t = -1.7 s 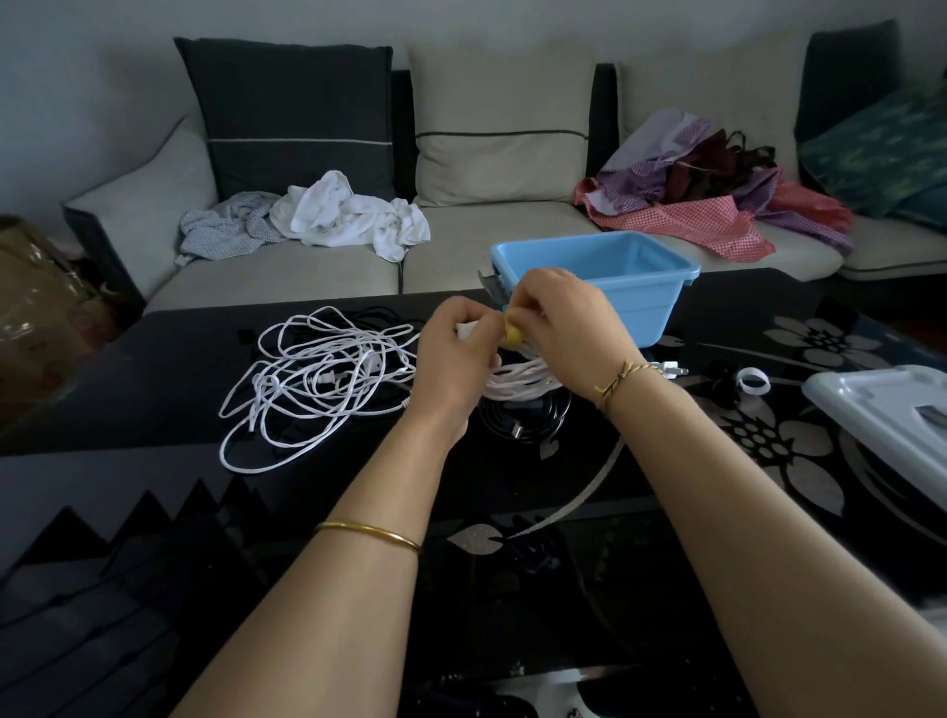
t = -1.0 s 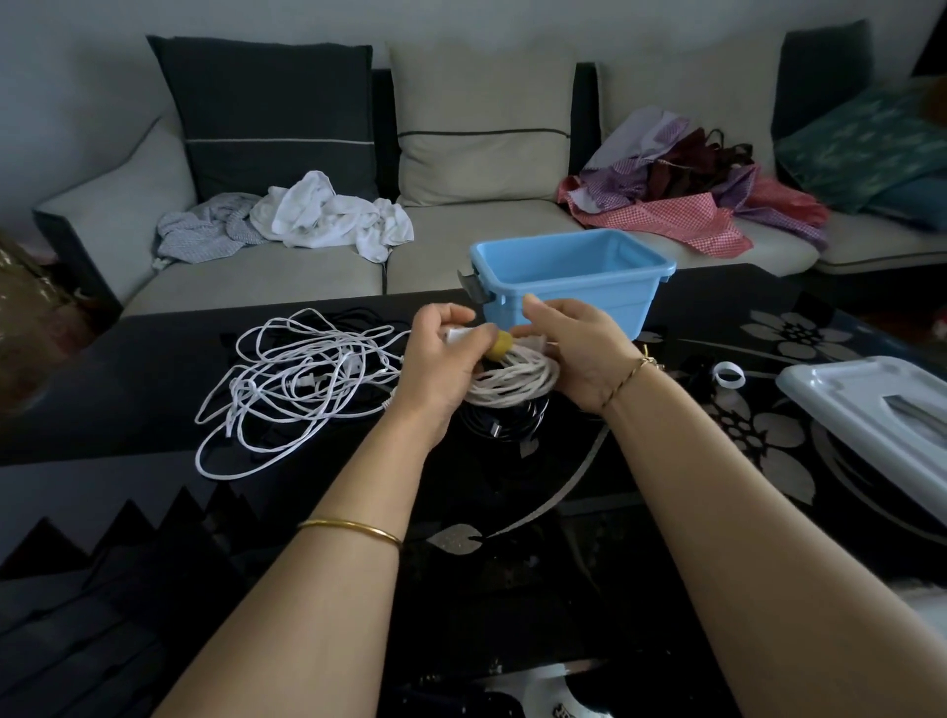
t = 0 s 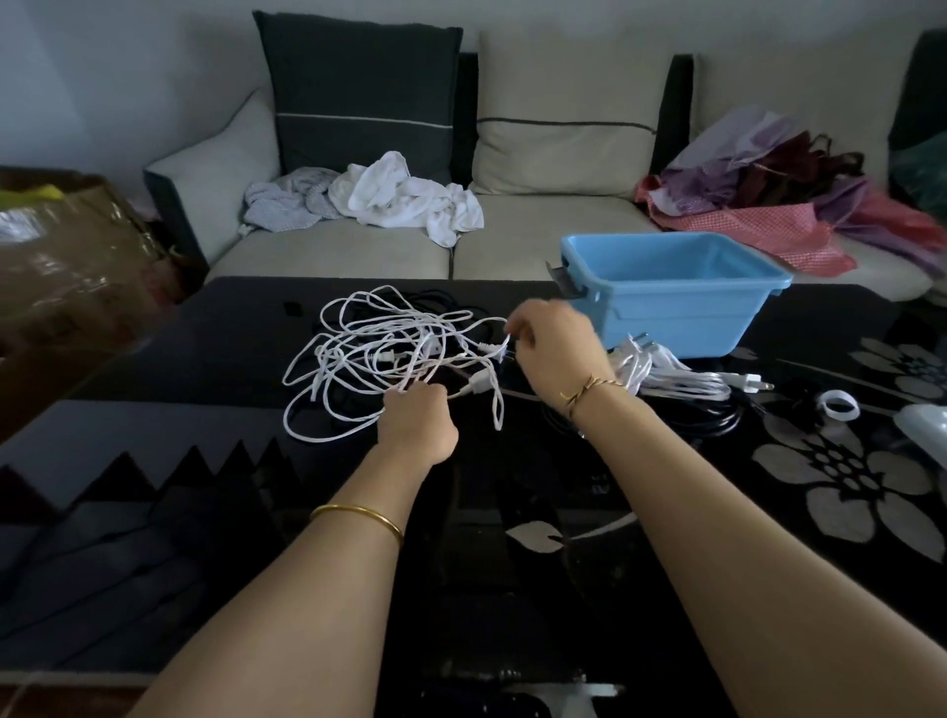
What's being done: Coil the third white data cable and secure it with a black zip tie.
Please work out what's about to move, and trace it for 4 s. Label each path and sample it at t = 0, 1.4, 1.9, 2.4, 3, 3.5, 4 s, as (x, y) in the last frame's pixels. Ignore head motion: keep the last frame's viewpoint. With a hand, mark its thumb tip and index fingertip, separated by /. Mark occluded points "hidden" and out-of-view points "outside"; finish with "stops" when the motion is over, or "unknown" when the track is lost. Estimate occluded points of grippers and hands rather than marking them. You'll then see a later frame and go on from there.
long white cable with square socket: (392, 363) (447, 394) (477, 385) (453, 381) (455, 385) (470, 383) (469, 385)
left hand: (435, 415)/(438, 389) (420, 282)/(451, 271) (477, 233)/(534, 230) (379, 247)/(393, 231) (405, 231)/(406, 236) (429, 299)/(462, 306) (456, 286)/(480, 290)
right hand: (533, 335)/(509, 320) (514, 238)/(489, 249) (495, 328)/(497, 339) (466, 393)/(481, 392) (506, 381)/(506, 398) (525, 299)/(507, 292) (526, 344)/(527, 345)

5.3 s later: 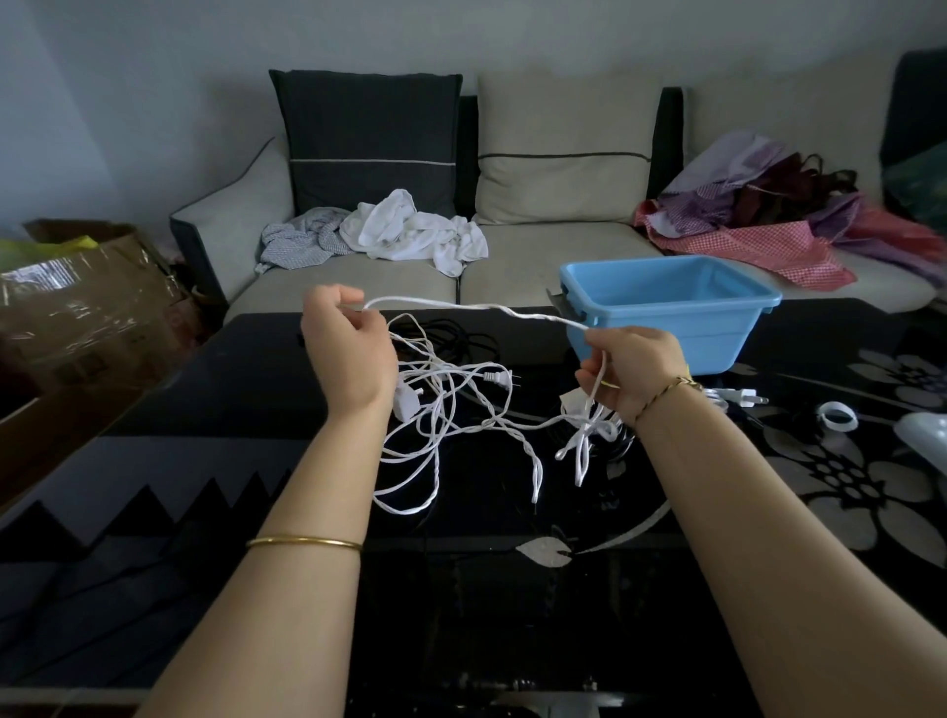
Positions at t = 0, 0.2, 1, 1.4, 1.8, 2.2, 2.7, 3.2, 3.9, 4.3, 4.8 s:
long white cable with square socket: (451, 397) (452, 398) (471, 405) (450, 406) (450, 413) (464, 413) (449, 404) (449, 414) (441, 401) (458, 423) (427, 403)
left hand: (360, 313)/(365, 296) (382, 319)/(398, 321) (482, 356)/(471, 360) (327, 306)/(348, 318) (406, 290)/(402, 293) (455, 277)/(444, 290) (332, 285)/(333, 295) (474, 281)/(449, 178) (372, 155)/(380, 200) (464, 209)/(449, 257) (253, 187)/(244, 224)
right hand: (583, 334)/(591, 343) (597, 318)/(602, 325) (627, 267)/(632, 271) (595, 407)/(633, 413) (492, 279)/(496, 323) (504, 292)/(501, 308) (609, 354)/(586, 342) (551, 263)/(532, 295) (546, 318)/(536, 332) (455, 317)/(465, 319) (611, 340)/(604, 331)

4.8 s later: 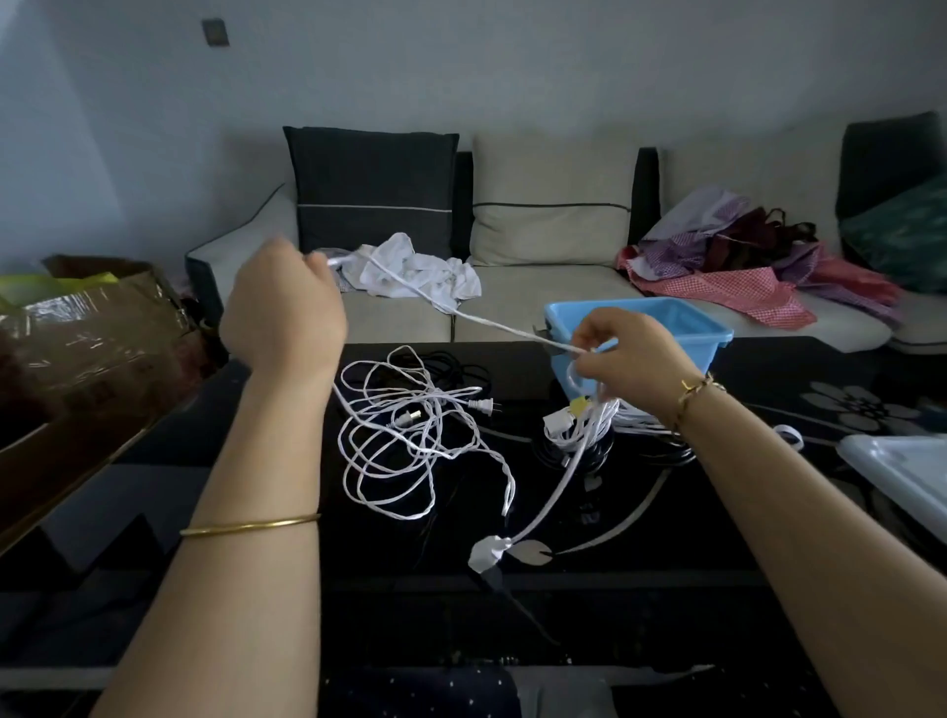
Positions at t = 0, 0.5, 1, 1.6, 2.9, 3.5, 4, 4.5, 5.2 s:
long white cable with square socket: (429, 415) (449, 430) (437, 419) (426, 426) (436, 478) (448, 453) (449, 450) (457, 449) (468, 441)
left hand: (299, 243)/(287, 269) (513, 339)/(521, 349) (399, 295)/(416, 296) (379, 321)/(396, 321) (483, 345)/(505, 358) (478, 325)/(489, 305) (460, 312)/(445, 289) (483, 359)/(494, 333) (468, 310)/(501, 309)
right hand: (579, 365)/(573, 357) (517, 334)/(519, 344) (531, 341)/(523, 369) (491, 307)/(484, 324) (492, 339)/(495, 341) (474, 393)/(466, 400) (471, 420)/(475, 439) (518, 363)/(520, 353) (489, 378)/(476, 386)

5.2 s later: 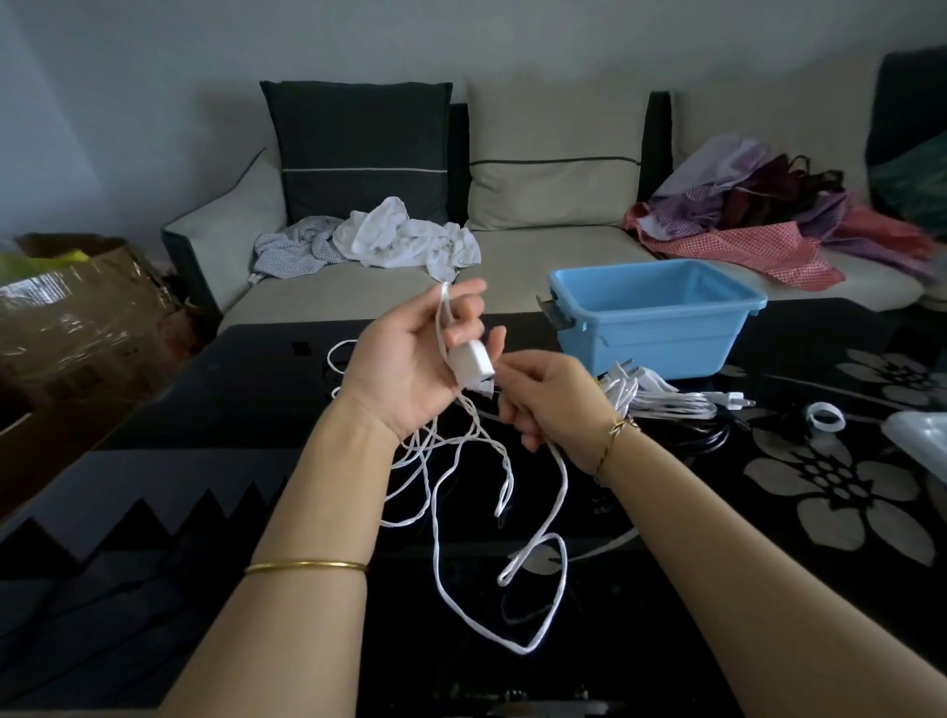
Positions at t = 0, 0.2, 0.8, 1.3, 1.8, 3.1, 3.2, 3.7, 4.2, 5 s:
long white cable with square socket: (463, 441) (452, 439) (463, 436) (454, 403) (438, 406) (445, 395) (440, 396) (457, 432) (459, 383) (451, 407)
left hand: (458, 285)/(499, 281) (414, 287)/(435, 288) (495, 344)/(522, 369) (433, 273)/(483, 262) (425, 289)/(449, 291) (413, 277)/(447, 280) (409, 278)/(432, 276) (509, 329)/(515, 369) (463, 280)/(533, 293) (369, 222)/(421, 212)
right hand: (486, 364)/(471, 374) (453, 406)/(442, 428) (533, 327)/(534, 333) (491, 369)/(487, 402) (466, 430)/(456, 440) (467, 462)/(443, 467) (467, 466)/(456, 477) (549, 341)/(533, 328) (497, 368)/(513, 377) (540, 480)/(538, 475)

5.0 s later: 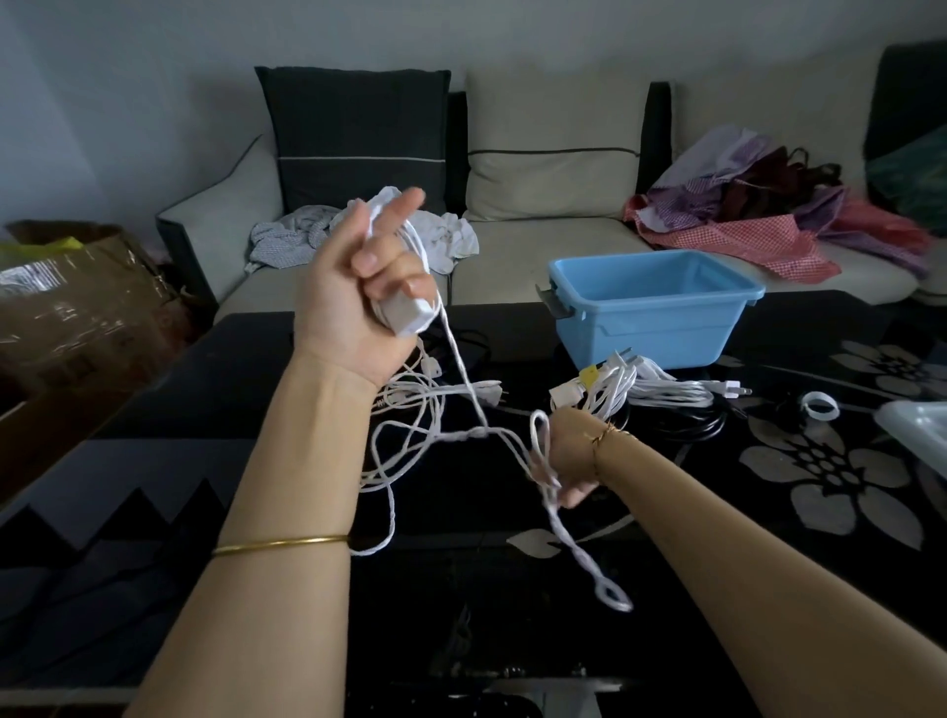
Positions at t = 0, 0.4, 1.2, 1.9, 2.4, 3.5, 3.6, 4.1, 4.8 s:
long white cable with square socket: (451, 392) (470, 408) (450, 402) (477, 451) (467, 457) (453, 479) (455, 477) (461, 471) (470, 476)
left hand: (371, 205)/(424, 195) (429, 231)/(485, 237) (428, 249)/(479, 242) (477, 307)/(459, 332) (445, 328)/(420, 352) (401, 293)/(418, 317) (428, 302)/(455, 327) (368, 242)/(410, 231) (456, 325)/(439, 356)
right hand: (538, 467)/(537, 462) (525, 357)/(501, 352) (457, 364)/(445, 392) (504, 365)/(487, 361) (469, 350)/(496, 347) (456, 268)/(454, 275) (473, 270)/(470, 283) (438, 400)/(420, 402) (485, 362)/(463, 361)

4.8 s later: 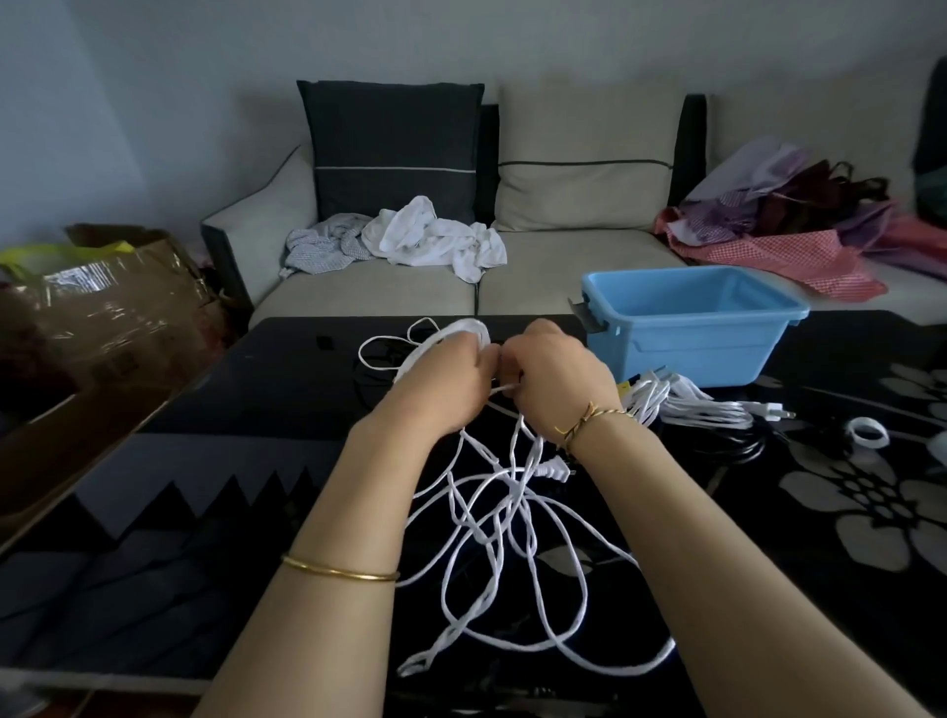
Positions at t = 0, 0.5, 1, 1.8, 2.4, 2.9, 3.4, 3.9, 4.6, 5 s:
long white cable with square socket: (503, 489) (505, 479) (496, 483) (514, 484) (493, 471) (500, 496) (521, 489) (489, 458) (483, 440) (480, 455)
left hand: (494, 337)/(476, 368) (455, 354)/(440, 382) (415, 287)/(436, 303) (444, 340)/(460, 365) (448, 276)/(479, 322) (389, 257)/(429, 259) (490, 323)/(482, 361) (455, 262)/(496, 314) (297, 101)/(384, 142) (385, 127)/(453, 185)
right hand: (522, 375)/(499, 373) (507, 346)/(509, 345) (546, 402)/(536, 406) (522, 311)/(529, 316) (537, 344)/(540, 385) (461, 429)/(442, 435) (524, 345)/(516, 318) (500, 346)/(504, 334) (547, 455)/(540, 443) (538, 413)/(514, 393)

